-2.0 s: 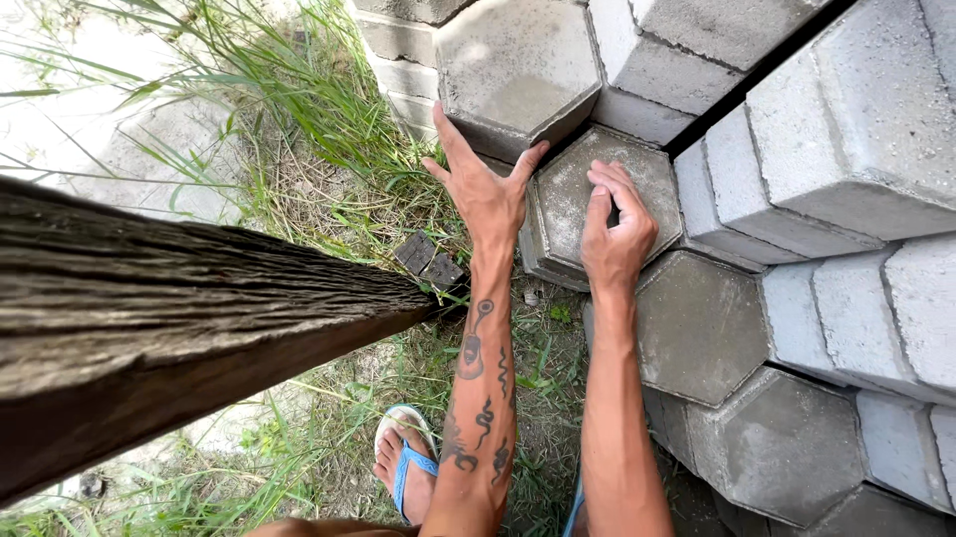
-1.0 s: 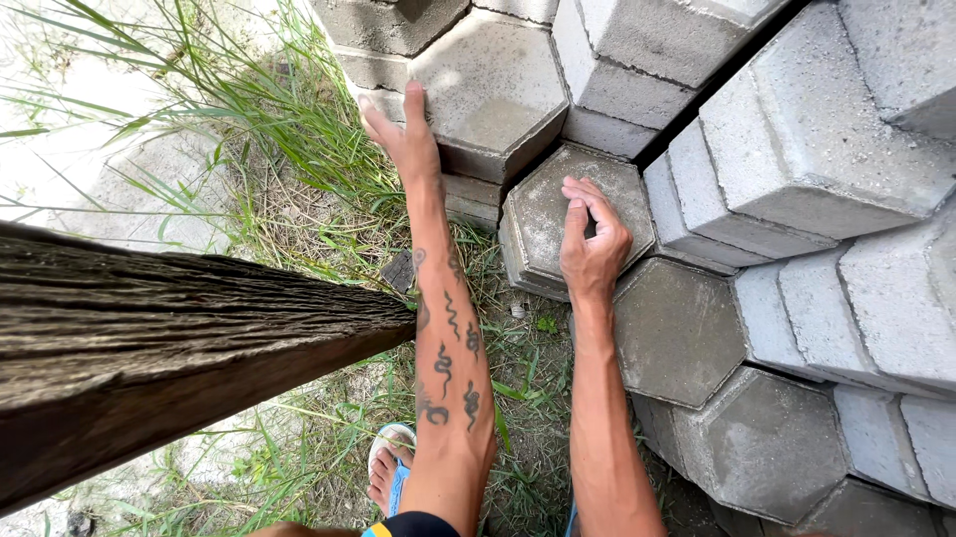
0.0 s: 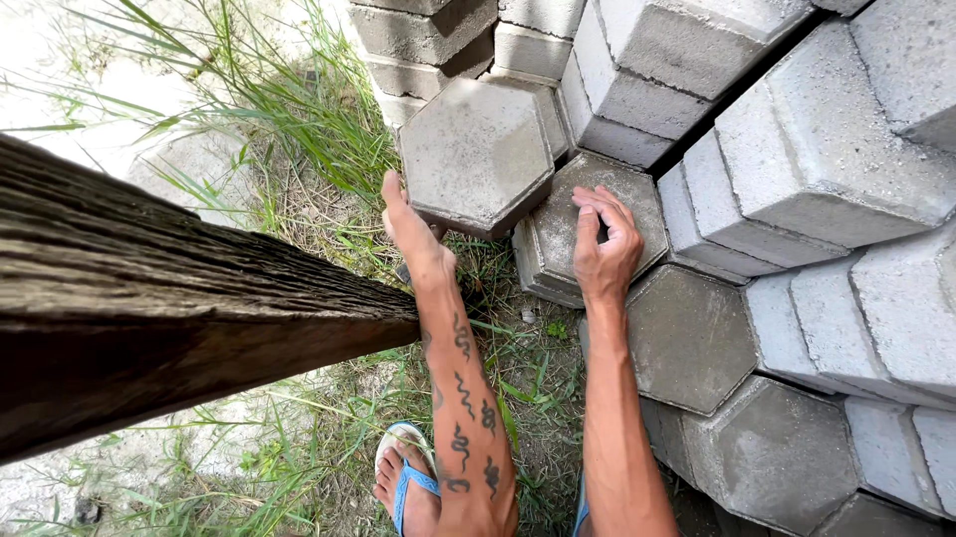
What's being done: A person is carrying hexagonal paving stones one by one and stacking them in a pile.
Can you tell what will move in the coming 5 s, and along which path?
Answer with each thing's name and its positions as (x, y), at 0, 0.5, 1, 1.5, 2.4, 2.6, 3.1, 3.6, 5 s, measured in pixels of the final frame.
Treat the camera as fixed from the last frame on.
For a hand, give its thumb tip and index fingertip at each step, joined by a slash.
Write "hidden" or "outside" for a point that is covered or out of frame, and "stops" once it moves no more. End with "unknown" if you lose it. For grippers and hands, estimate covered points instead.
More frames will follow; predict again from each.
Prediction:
hexagonal concrete paving stone: (475, 152) (489, 142) (508, 138) (509, 122) (500, 96) stops
left hand: (389, 165)/(409, 186) (451, 179)/(454, 206) (543, 202)/(410, 178) (559, 176)/(453, 133) (485, 139)/(416, 122) (463, 106)/(406, 105) (451, 150)/(414, 122) (529, 253)/(521, 220) (623, 340)/(588, 281)
right hand: (587, 207)/(571, 201) (588, 208)/(572, 203) (583, 208)/(570, 200) (581, 205)/(565, 202) (583, 203)/(566, 201) (582, 204)/(563, 203) (591, 206)/(569, 205) (613, 215)/(583, 214) (802, 322)/(753, 315)

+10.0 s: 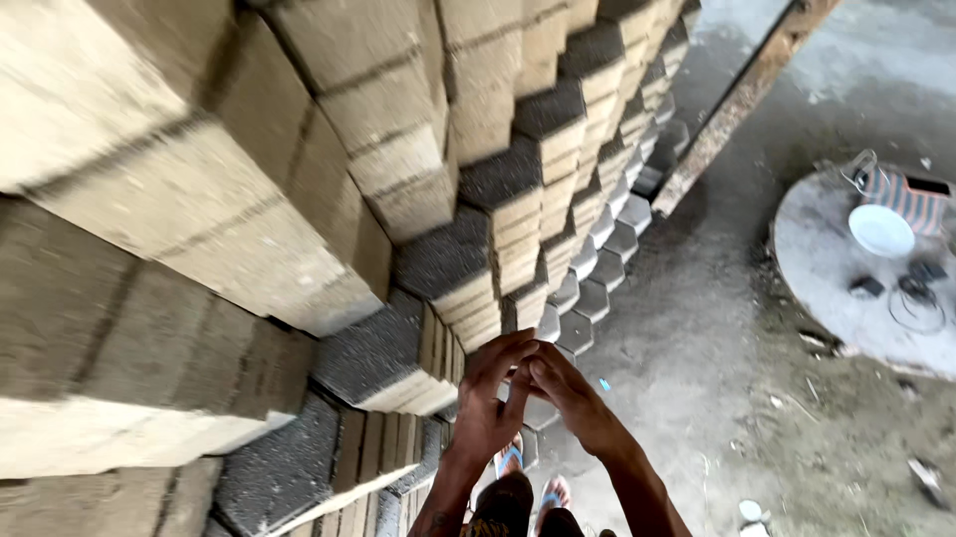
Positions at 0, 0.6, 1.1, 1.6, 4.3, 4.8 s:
left hand: (525, 369)/(536, 346) (499, 183)/(512, 172) (355, 167)/(314, 146) (327, 189)/(134, 188) (526, 25)/outside outside
right hand: (536, 364)/(515, 367) (507, 183)/(481, 190) (446, 18)/outside outside outside outside

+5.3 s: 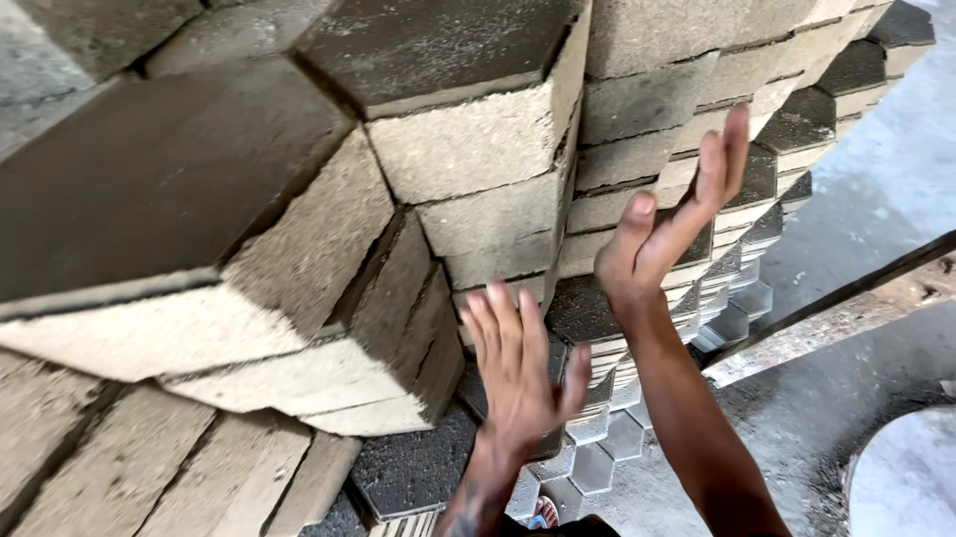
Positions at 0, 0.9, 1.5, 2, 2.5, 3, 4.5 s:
left hand: (582, 350)/(517, 300) (736, 509)/(716, 409) (690, 530)/(675, 473) outside outside/(685, 511) outside/(863, 529) outside
right hand: (654, 194)/(720, 132) (677, 459)/(650, 375) outside/(743, 531) outside outside outside outside

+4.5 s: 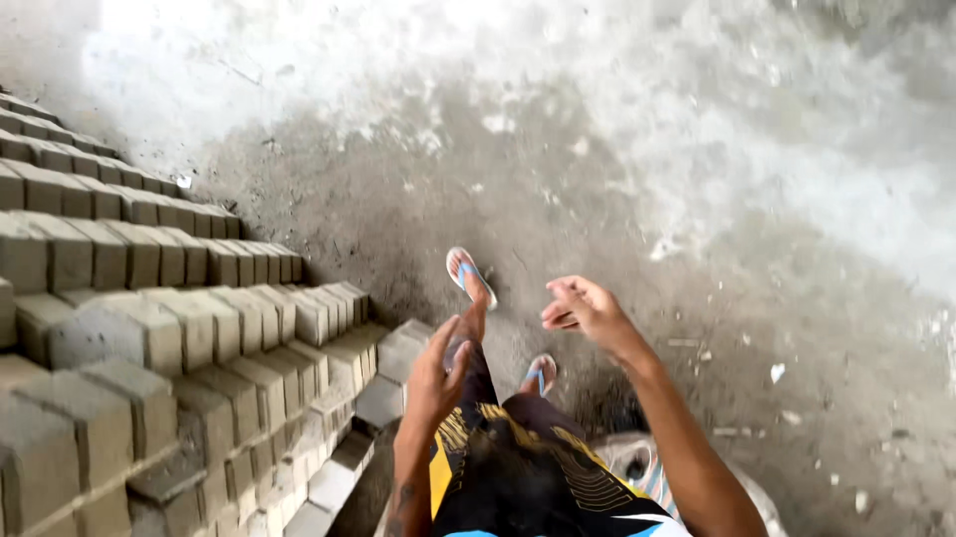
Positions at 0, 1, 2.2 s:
left hand: (468, 347)/(460, 316) outside outside
right hand: (551, 289)/(545, 292) outside outside

